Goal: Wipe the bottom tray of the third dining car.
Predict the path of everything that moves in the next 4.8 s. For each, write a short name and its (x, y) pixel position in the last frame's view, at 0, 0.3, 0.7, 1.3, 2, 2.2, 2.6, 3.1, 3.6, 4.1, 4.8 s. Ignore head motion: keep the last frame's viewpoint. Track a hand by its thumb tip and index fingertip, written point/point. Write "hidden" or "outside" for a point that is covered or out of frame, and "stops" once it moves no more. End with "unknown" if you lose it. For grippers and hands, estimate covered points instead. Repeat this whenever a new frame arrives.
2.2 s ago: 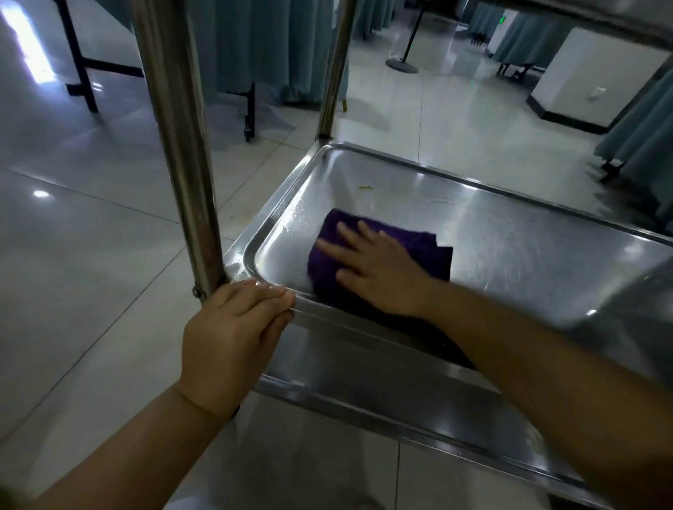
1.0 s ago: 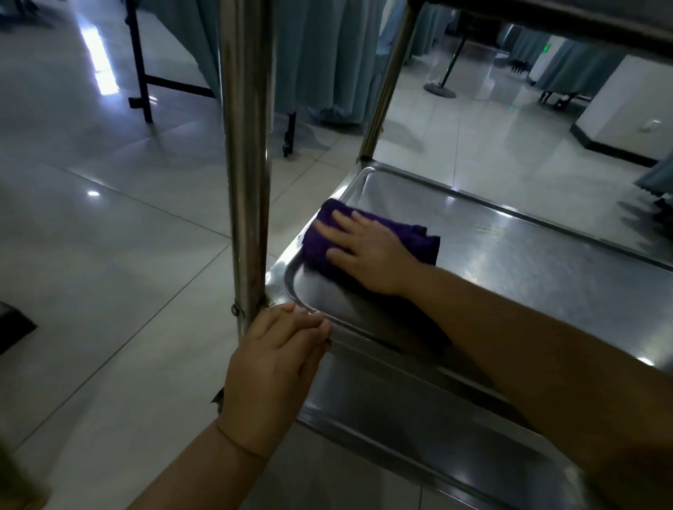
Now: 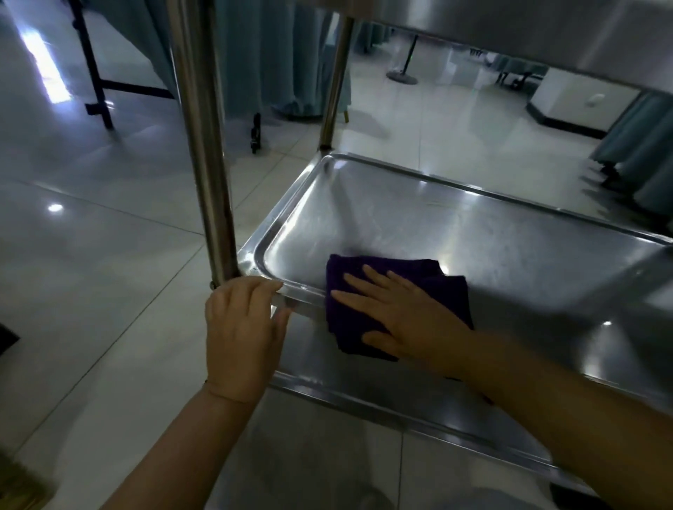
purple cleaning cloth: (397, 305) (481, 333) (324, 292) (536, 360) (324, 284) (375, 295) (552, 328) (307, 233) (540, 293) (353, 232) (543, 265)
left hand: (283, 313)/(271, 284) (231, 315)/(227, 294) (218, 337)/(215, 316) (276, 333)/(285, 294) (247, 296)/(252, 248) (245, 310)/(264, 267) (274, 300)/(270, 287) (270, 299)/(267, 285) (282, 292)/(274, 283) (289, 295)/(288, 280) (293, 296)/(288, 281)
right hand: (356, 333)/(336, 284) (432, 365)/(425, 293) (279, 300)/(275, 253) (481, 378)/(474, 322) (278, 292)/(273, 246) (335, 292)/(326, 252) (496, 309)/(508, 276) (257, 230)/(267, 201) (489, 273)/(498, 250) (309, 223)/(318, 199) (499, 246)/(509, 229)

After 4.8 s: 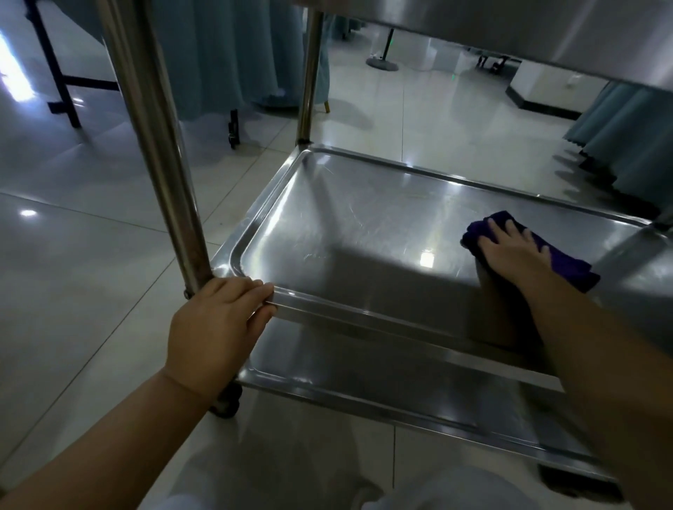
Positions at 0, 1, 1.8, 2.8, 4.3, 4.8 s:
purple cleaning cloth: (526, 256) (471, 225) (490, 247) (589, 321) outside (610, 377)
left hand: (271, 305)/(266, 287) (337, 293)/(309, 293) (443, 309)/(425, 283) (426, 298)/(412, 285) (483, 310)/(451, 280) (514, 305)/(494, 309)
right hand: (482, 238)/(491, 220) (432, 216)/(436, 198) (447, 234)/(455, 214) (531, 297)/(547, 269) outside (570, 350)/(568, 314)

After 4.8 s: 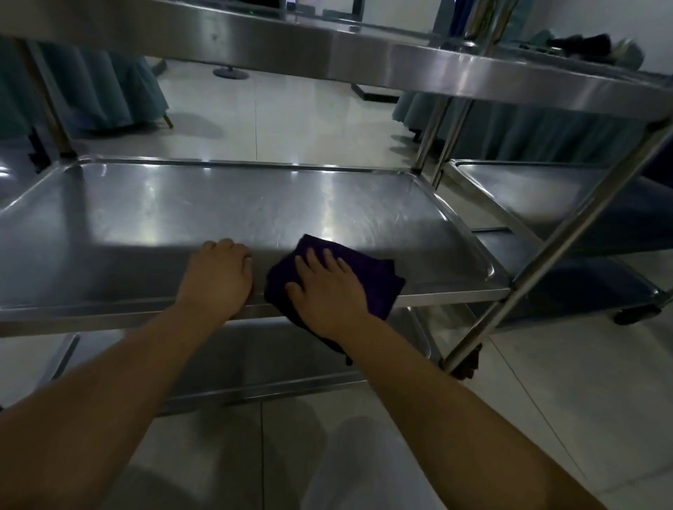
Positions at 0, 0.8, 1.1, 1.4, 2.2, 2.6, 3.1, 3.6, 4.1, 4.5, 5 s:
purple cleaning cloth: (333, 288) (364, 240) (333, 235) (454, 231) (331, 208) (436, 216) (470, 274) (384, 288) (199, 341) hidden hidden
left hand: (242, 253)/(240, 263) (238, 265)/(238, 267) (248, 264)/(244, 263) (248, 265)/(243, 265) (248, 257)/(246, 263) (246, 259)/(245, 264) (240, 264)/(236, 265) (239, 277)/(236, 264) outside unknown
right hand: (292, 277)/(300, 249) (327, 232)/(337, 213) (299, 235)/(298, 214) (424, 222)/(430, 207) (300, 208)/(300, 190) (409, 206)/(417, 191) (442, 262)/(450, 250) (344, 307)/(356, 282) (144, 349)/(138, 334) unknown

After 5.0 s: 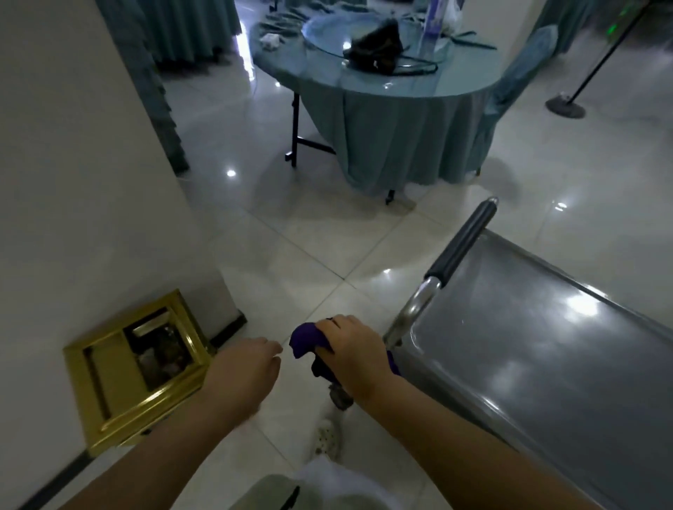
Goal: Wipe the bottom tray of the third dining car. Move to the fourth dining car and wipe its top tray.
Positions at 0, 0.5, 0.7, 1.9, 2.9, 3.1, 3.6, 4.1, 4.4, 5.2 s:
purple cleaning cloth: (334, 352) (346, 238) (352, 203) (486, 146) (583, 209) (608, 225) (595, 245) (495, 277) (513, 323) (496, 339)
left hand: (278, 345)/(285, 333) (294, 219)/(298, 219) (302, 187)/(305, 190) (467, 118)/(468, 126) (614, 194)/(619, 193) (638, 211)/(649, 207) outside/(669, 281) (570, 320)/(566, 325) (529, 344)/(534, 360) (531, 348)/(534, 374)
right hand: (320, 346)/(324, 340) (339, 220)/(342, 216) (349, 187)/(352, 188) (493, 138)/(493, 144) (596, 213)/(592, 213) (615, 225)/(619, 233) (593, 249)/(604, 254) (495, 275)/(495, 276) (520, 324)/(509, 333) (519, 348)/(504, 358)

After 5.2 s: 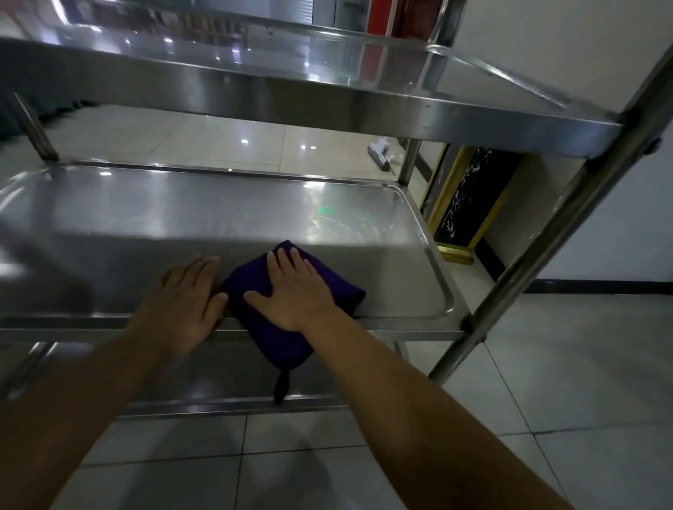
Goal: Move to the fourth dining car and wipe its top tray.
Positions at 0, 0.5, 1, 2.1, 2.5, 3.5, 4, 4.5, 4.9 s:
purple cleaning cloth: (289, 303) (417, 286) (344, 326) (102, 321) (176, 321) (50, 312) (301, 278) outside (153, 234)
left hand: (225, 292)/(207, 269) (219, 298)/(206, 279) (225, 300)/(208, 281) outside outside outside outside outside outside
right hand: (247, 291)/(273, 250) (385, 260)/(418, 239) (308, 354)/(318, 289) (73, 331)/(56, 288) (173, 357)/(145, 310) outside/(20, 263) (258, 264)/(298, 240) outside (113, 227)/(135, 204)

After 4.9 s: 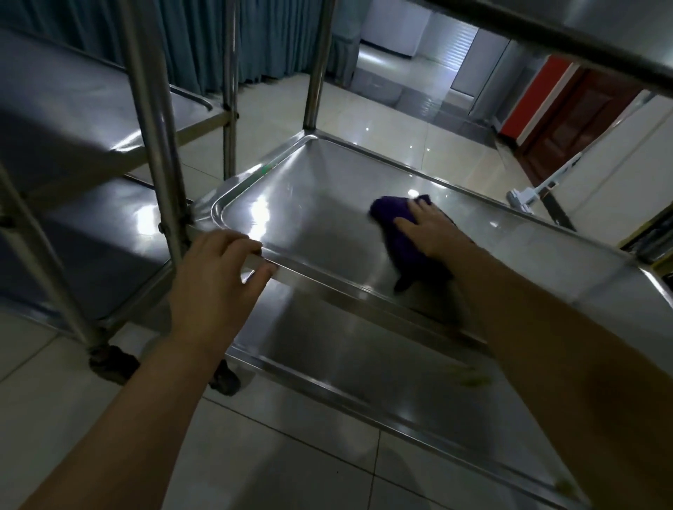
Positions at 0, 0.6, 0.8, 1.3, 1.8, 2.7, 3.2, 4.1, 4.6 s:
purple cleaning cloth: (419, 238) (279, 191) (264, 217) (259, 254) (336, 287) (305, 214) (258, 200) (407, 223) (342, 237)
left hand: (266, 264)/(255, 248) (228, 262)/(217, 246) (198, 254)/(181, 238) (133, 249)/(141, 229) (184, 229)/(183, 220) (227, 233)/(220, 216) (248, 257)/(242, 246) (263, 261)/(243, 248) (257, 268)/(242, 248)
right hand: (395, 220)/(407, 203) (247, 176)/(266, 151) (224, 211)/(230, 172) (223, 271)/(199, 200) (313, 303)/(281, 243) (270, 201)/(277, 170) (214, 190)/(217, 157) (372, 195)/(399, 186) (307, 219)/(322, 191)

